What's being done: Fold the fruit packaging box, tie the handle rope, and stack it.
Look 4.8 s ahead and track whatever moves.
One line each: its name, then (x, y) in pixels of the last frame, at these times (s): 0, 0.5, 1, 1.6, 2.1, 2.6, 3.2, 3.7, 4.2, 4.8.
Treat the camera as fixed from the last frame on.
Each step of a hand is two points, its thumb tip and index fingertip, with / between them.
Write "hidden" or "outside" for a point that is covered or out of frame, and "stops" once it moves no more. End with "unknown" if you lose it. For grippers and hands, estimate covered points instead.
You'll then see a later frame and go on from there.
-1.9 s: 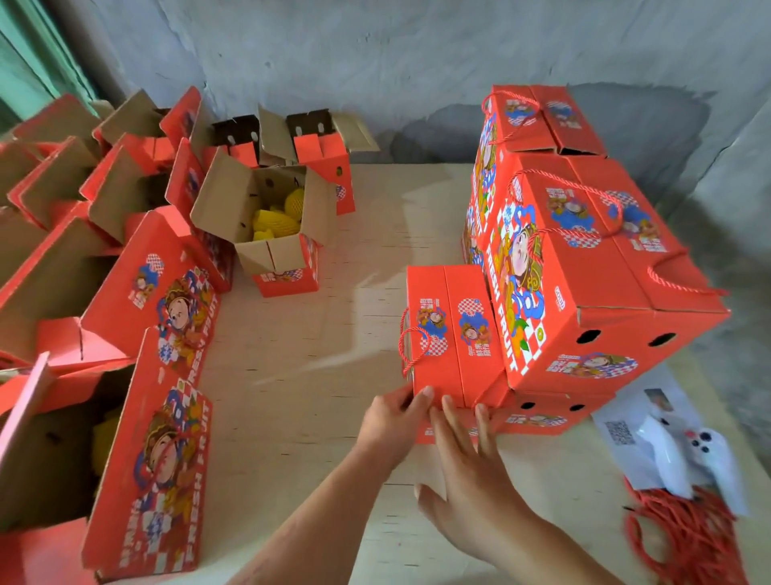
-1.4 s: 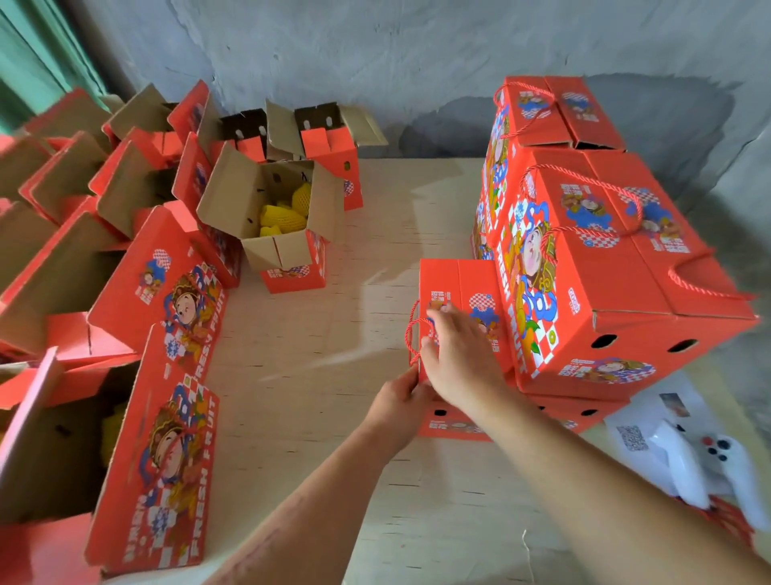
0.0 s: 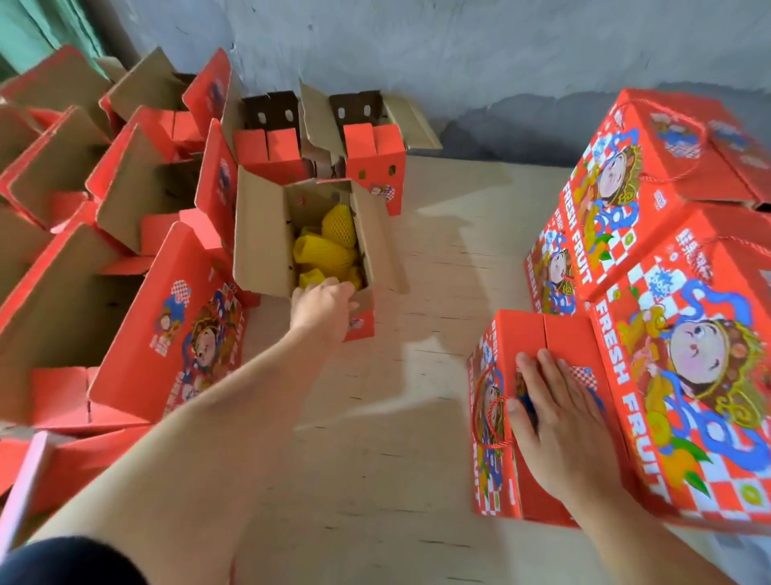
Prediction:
red fruit gift box with rope handles: (323, 253) (417, 499) outside outside outside outside outside outside outside outside
left hand: (353, 302)/(346, 306) (456, 557)/(458, 532) (372, 553)/(374, 513) (291, 531)/(274, 500) outside outside/(327, 542) outside/(305, 579) outside/(311, 583) outside outside
right hand: (515, 400)/(529, 358) (499, 432)/(513, 390) outside/(541, 568) outside/(561, 573) outside outside outside outside outside outside

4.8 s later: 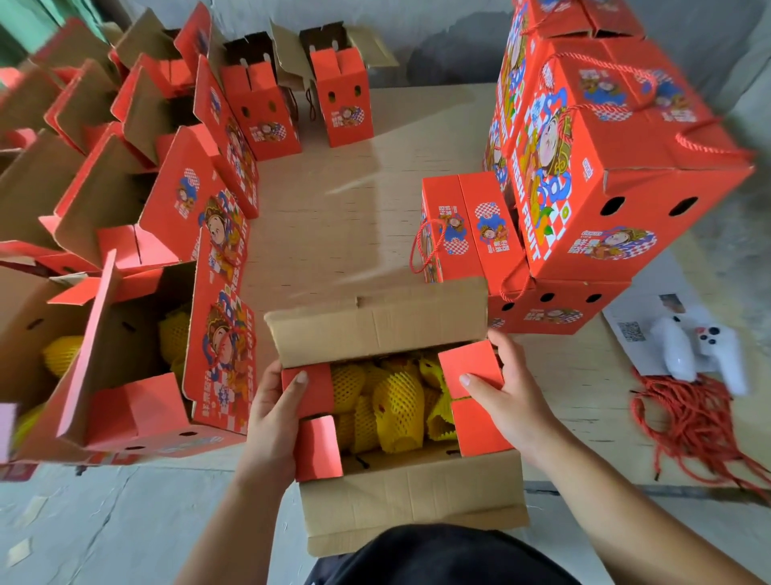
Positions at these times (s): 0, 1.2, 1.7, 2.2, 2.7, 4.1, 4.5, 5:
red fruit gift box with rope handles: (398, 413) (395, 382) (398, 384) (402, 388) (401, 384) (390, 372) (388, 371) (356, 335)
left hand: (305, 375)/(304, 355) (363, 355)/(344, 311) (378, 358)/(355, 320) (384, 364)/(360, 318) (354, 357)/(363, 320) (371, 426)/(340, 363) (380, 427)/(346, 338) (315, 328)/(326, 327)
right hand: (464, 372)/(481, 327) (424, 357)/(420, 309) (475, 366)/(455, 346) (517, 444)/(484, 373) (482, 421)/(470, 384) (416, 414)/(447, 349) (418, 382)/(434, 314) (376, 398)/(391, 337)

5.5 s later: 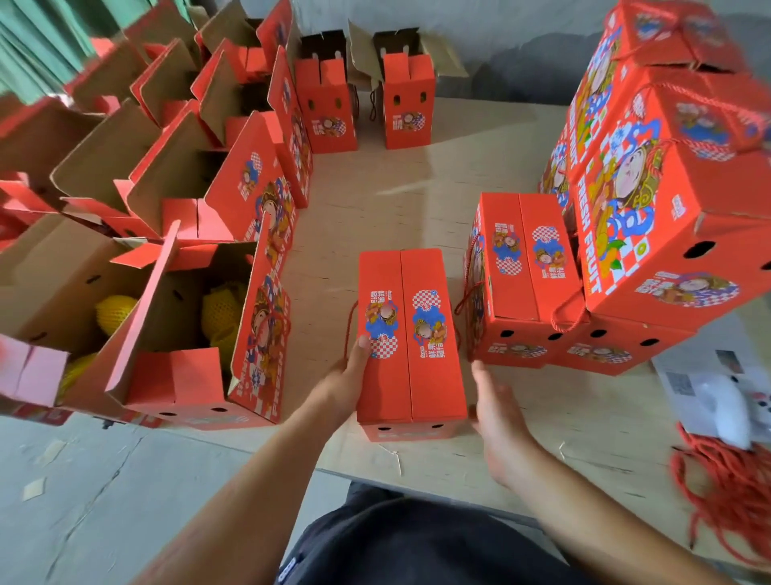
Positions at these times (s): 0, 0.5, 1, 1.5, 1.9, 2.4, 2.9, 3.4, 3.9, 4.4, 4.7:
red fruit gift box with rope handles: (523, 275) (523, 275) (523, 275) (523, 275) (523, 275) (523, 275) (523, 275) (523, 275) (490, 269) (496, 273) (500, 273)
red fruit gift box with rope handles: (407, 340) (406, 340) (408, 342) (405, 329) (407, 333) (405, 330) (488, 174) (583, 193) (583, 192) (577, 172) (575, 173)
left hand: (368, 332)/(375, 361) (332, 299)/(368, 280) (387, 314)/(423, 280) (343, 295)/(361, 295) (373, 321)/(360, 312) (388, 338)/(382, 326) (472, 180)/(450, 107) (523, 193)/(537, 189) (508, 299)/(509, 297) (503, 294)/(493, 282) (505, 276)/(496, 268)
right hand: (470, 356)/(466, 371) (431, 325)/(430, 324) (399, 325)/(398, 269) (388, 174)/(357, 156) (394, 236)/(387, 226) (405, 361)/(426, 327) (533, 179)/(546, 130) (516, 233)/(542, 176) (520, 230)/(541, 177) (506, 193)/(530, 142) (513, 195)/(535, 146)

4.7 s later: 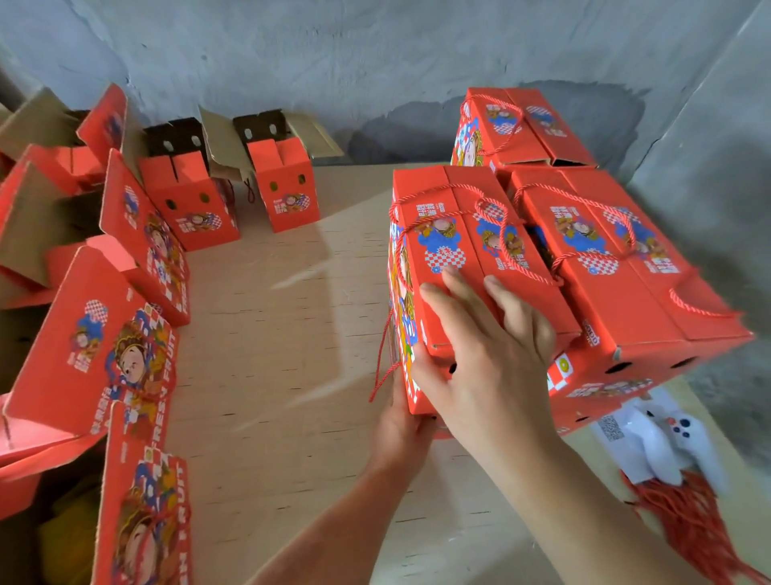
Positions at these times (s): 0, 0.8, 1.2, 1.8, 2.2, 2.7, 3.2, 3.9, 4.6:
red fruit gift box with rope handles: (428, 386) (435, 419) stops
red fruit gift box with rope handles: (476, 277) (478, 295) stops
red fruit gift box with rope handles: (84, 519) (84, 519) (84, 519) (177, 503) (348, 495) (353, 487) (349, 486) (338, 478) (344, 477)
left hand: (434, 391)/(421, 373) (381, 440)/(387, 419) (73, 569)/(83, 536) outside outside (183, 564)/(210, 512) (176, 561)/(215, 522) (221, 558)/(236, 540) (239, 520)/(198, 461)
right hand: (426, 346)/(436, 289) (382, 437)/(390, 361) outside/(110, 554) outside (388, 469)/(399, 434) (377, 556)/(375, 502) outside/(391, 547) (357, 578)/(370, 542) (360, 514)/(421, 445)

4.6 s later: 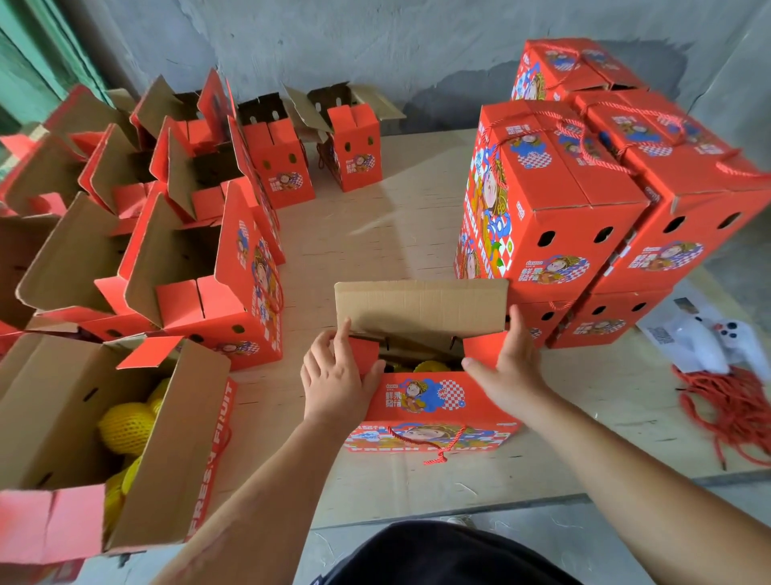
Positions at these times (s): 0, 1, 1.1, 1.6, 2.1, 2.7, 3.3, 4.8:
left hand: (378, 357)/(343, 320) (378, 356)/(366, 336) (386, 356)/(369, 332) (405, 409)/(370, 356) (408, 430)/(383, 357) (400, 395)/(381, 367) (384, 364)/(364, 378) (399, 361)/(381, 328)
right hand: (465, 358)/(509, 312) (486, 374)/(485, 330) (481, 377)/(483, 330) (490, 347)/(520, 314) (446, 419)/(456, 368) (462, 393)/(471, 367) (478, 366)/(489, 377) (457, 362)/(479, 328)

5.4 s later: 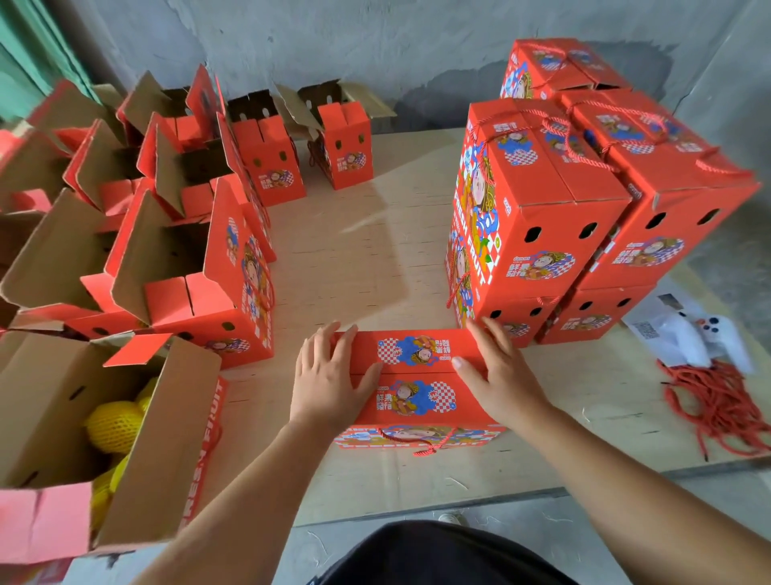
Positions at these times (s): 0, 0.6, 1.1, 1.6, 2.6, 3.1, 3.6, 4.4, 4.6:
red fruit gift box with rope handles: (417, 386) (386, 366) (379, 365) (365, 376) (404, 372) (445, 120) outside (401, 298) (404, 271)
left hand: (378, 364)/(354, 330) (337, 343)/(356, 360) (333, 329)/(336, 352) (374, 329)/(361, 347) (397, 397)/(393, 377) (415, 169)/(407, 74) outside (383, 345)/(380, 301) (432, 294)/(404, 248)
right hand: (454, 359)/(468, 322) (412, 386)/(399, 411) (386, 356)/(379, 357) (362, 315)/(338, 330) (420, 388)/(426, 365) (509, 137)/(513, 44) outside (425, 339)/(449, 301) (512, 324)/(517, 339)

